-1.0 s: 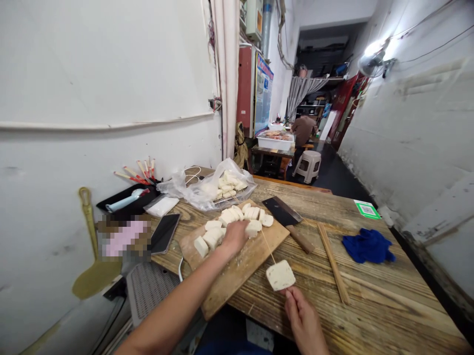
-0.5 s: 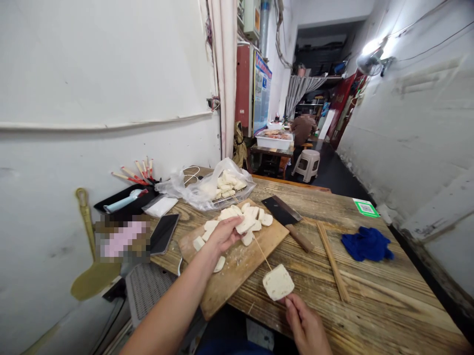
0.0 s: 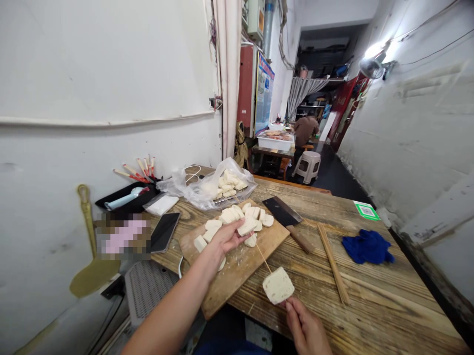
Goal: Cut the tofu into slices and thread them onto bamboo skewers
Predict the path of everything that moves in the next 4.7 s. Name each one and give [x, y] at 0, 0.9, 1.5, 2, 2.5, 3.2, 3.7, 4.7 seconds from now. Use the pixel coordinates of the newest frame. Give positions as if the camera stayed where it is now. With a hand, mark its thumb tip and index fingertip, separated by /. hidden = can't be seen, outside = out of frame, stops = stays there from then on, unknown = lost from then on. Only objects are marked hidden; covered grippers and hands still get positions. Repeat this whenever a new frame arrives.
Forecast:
bamboo skewer: [269, 268] [270, 267] [289, 264] [284, 269] [268, 274] [269, 276] [270, 275] [272, 265]
square tofu slice: [278, 286] [278, 284] [292, 275] [288, 281] [276, 291] [278, 294] [277, 292] [277, 277]
square tofu slice: [247, 226] [259, 239] [285, 252] [280, 259] [265, 268] [266, 271] [268, 268] [269, 255]
small tofu slice: [250, 240] [250, 240] [250, 240] [249, 234] [247, 232] [249, 235] [254, 237] [264, 240]
left hand: [244, 220]/[244, 218] [260, 234]/[260, 231] [243, 227]/[241, 221] [254, 238]/[252, 239] [244, 229]/[248, 229] [247, 231]/[249, 231] [252, 230]/[256, 231] [251, 226]/[256, 227]
right hand: [288, 308]/[279, 307] [284, 303]/[277, 309] [297, 293]/[290, 294] [295, 301]/[287, 305] [285, 309]/[277, 315] [286, 313]/[278, 318] [285, 311]/[276, 318] [283, 298]/[275, 299]

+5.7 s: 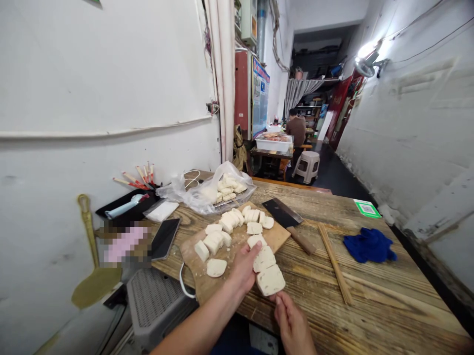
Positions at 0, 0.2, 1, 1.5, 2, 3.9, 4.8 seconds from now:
rounded tofu slice: [201, 250] [201, 250] [201, 250] [201, 250] [202, 250] [203, 234] [245, 246]
left hand: [264, 243]/[263, 243] [263, 242]/[263, 243] [272, 258]/[270, 259] [269, 255]/[267, 253] [210, 253]/[202, 241] [213, 239]/[202, 225] [243, 247]/[245, 234]
right hand: [277, 303]/[270, 296] [278, 305]/[269, 299] [276, 301]/[269, 301] [277, 305]/[269, 305] [285, 301]/[278, 296] [301, 228]/[302, 229] [346, 281]/[348, 289]

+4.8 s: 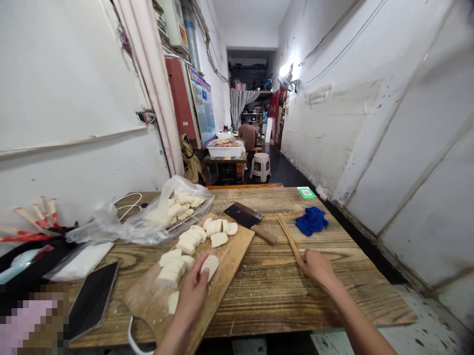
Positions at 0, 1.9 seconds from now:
right hand: [302, 260]/[305, 265] [262, 331]/[266, 338]

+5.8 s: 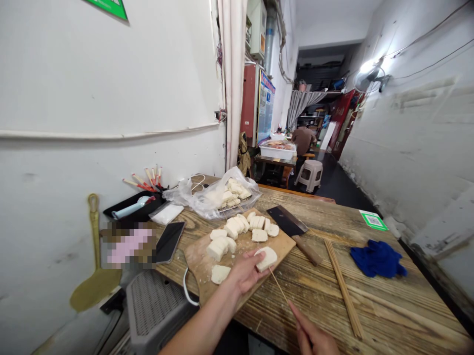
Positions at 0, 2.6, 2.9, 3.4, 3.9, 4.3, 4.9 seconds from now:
bamboo skewer: hidden [287, 292] [291, 297] [293, 281] [282, 285] [282, 289] [280, 297]
rounded tofu slice: [265, 258] [274, 260] [280, 266] [295, 286] [282, 284] [284, 291] [284, 304]
cracked tofu slice: hidden hidden hidden hidden [231, 235] [248, 238] [246, 242]
left hand: [267, 254]/[267, 250] [276, 260]/[275, 254] [283, 268]/[281, 262] [264, 271]/[263, 257] [232, 252]/[241, 244] [247, 240]/[247, 235] [246, 239]/[249, 235]

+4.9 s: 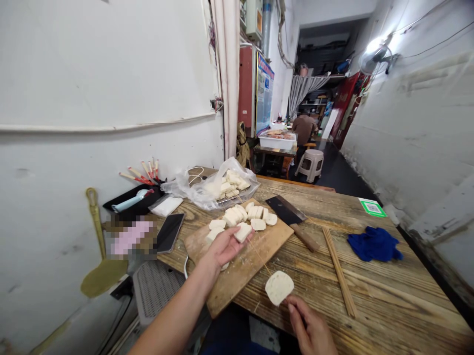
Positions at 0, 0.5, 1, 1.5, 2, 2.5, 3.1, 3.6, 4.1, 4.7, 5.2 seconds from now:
bamboo skewer: [276, 282] [274, 282] [275, 281] [275, 280] [275, 275] [274, 271] [275, 273] [276, 270] [275, 267] [268, 274] [269, 285]
rounded tofu slice: [279, 288] [279, 289] [279, 288] [278, 287] [280, 282] [280, 280] [283, 286] [278, 270] [278, 269] [270, 275] [272, 290]
cracked tofu slice: [242, 232] [242, 231] [247, 235] [252, 238] [258, 243] [257, 243] [257, 243] [268, 254] [268, 252] [259, 259] [260, 271]
oblong tofu slice: [225, 265] [225, 265] [225, 265] [225, 265] [225, 265] [225, 265] [225, 265] [225, 265] [225, 265] [220, 258] [235, 242]
rounded tofu slice: hidden hidden [214, 240] [214, 240] [214, 240] [214, 240] [214, 240] [214, 240] [216, 239] [204, 246] [205, 250]
left hand: [242, 229]/[245, 225] [240, 228]/[242, 223] [246, 231]/[248, 226] [252, 234]/[254, 229] [258, 239]/[260, 234] [255, 237]/[257, 231] [257, 238]/[258, 232] [269, 249]/[269, 243] [217, 234]/[214, 226] [219, 271]/[227, 252] [235, 246]/[235, 232]
right hand: [291, 309]/[282, 303] [290, 311]/[280, 304] [290, 310]/[279, 303] [287, 306]/[277, 302] [288, 302]/[279, 296] [292, 306]/[282, 292] [295, 310]/[283, 298] [285, 291]/[277, 284] [284, 288]/[277, 285] [279, 294]/[271, 290] [283, 312]/[274, 303]

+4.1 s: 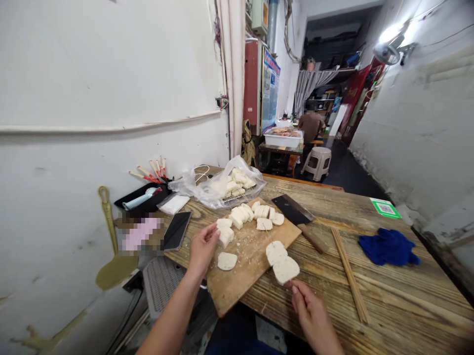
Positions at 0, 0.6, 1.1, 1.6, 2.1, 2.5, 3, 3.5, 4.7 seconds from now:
bamboo skewer: [284, 268] [276, 274] [277, 286] [277, 290] [280, 289] [278, 279] [277, 272] [270, 274] [274, 269]
rounded tofu slice: [286, 270] [278, 276] [281, 291] [281, 296] [284, 293] [281, 285] [279, 275] [272, 277] [275, 271]
cracked tofu slice: [276, 252] [267, 259] [267, 271] [268, 276] [271, 273] [270, 266] [268, 259] [263, 260] [262, 247]
oblong tofu slice: [227, 261] [228, 259] [244, 243] [245, 237] [254, 242] [258, 243] [263, 246] [253, 245] [238, 240]
rounded tofu slice: [223, 238] [211, 245] [212, 249] stops
left hand: [224, 232]/[220, 224] [227, 270]/[234, 251] [242, 245]/[242, 232] [241, 237]/[239, 231] [253, 240]/[252, 233] [258, 242]/[258, 235] [244, 242]/[242, 233] [259, 248]/[258, 243] [263, 250]/[265, 241]
right hand: [293, 290]/[285, 286] [287, 296]/[279, 290] [292, 315]/[283, 304] [293, 319]/[282, 313] [294, 317]/[282, 310] [290, 309]/[281, 301] [286, 295]/[277, 289] [281, 299]/[271, 290] [284, 294]/[276, 283]

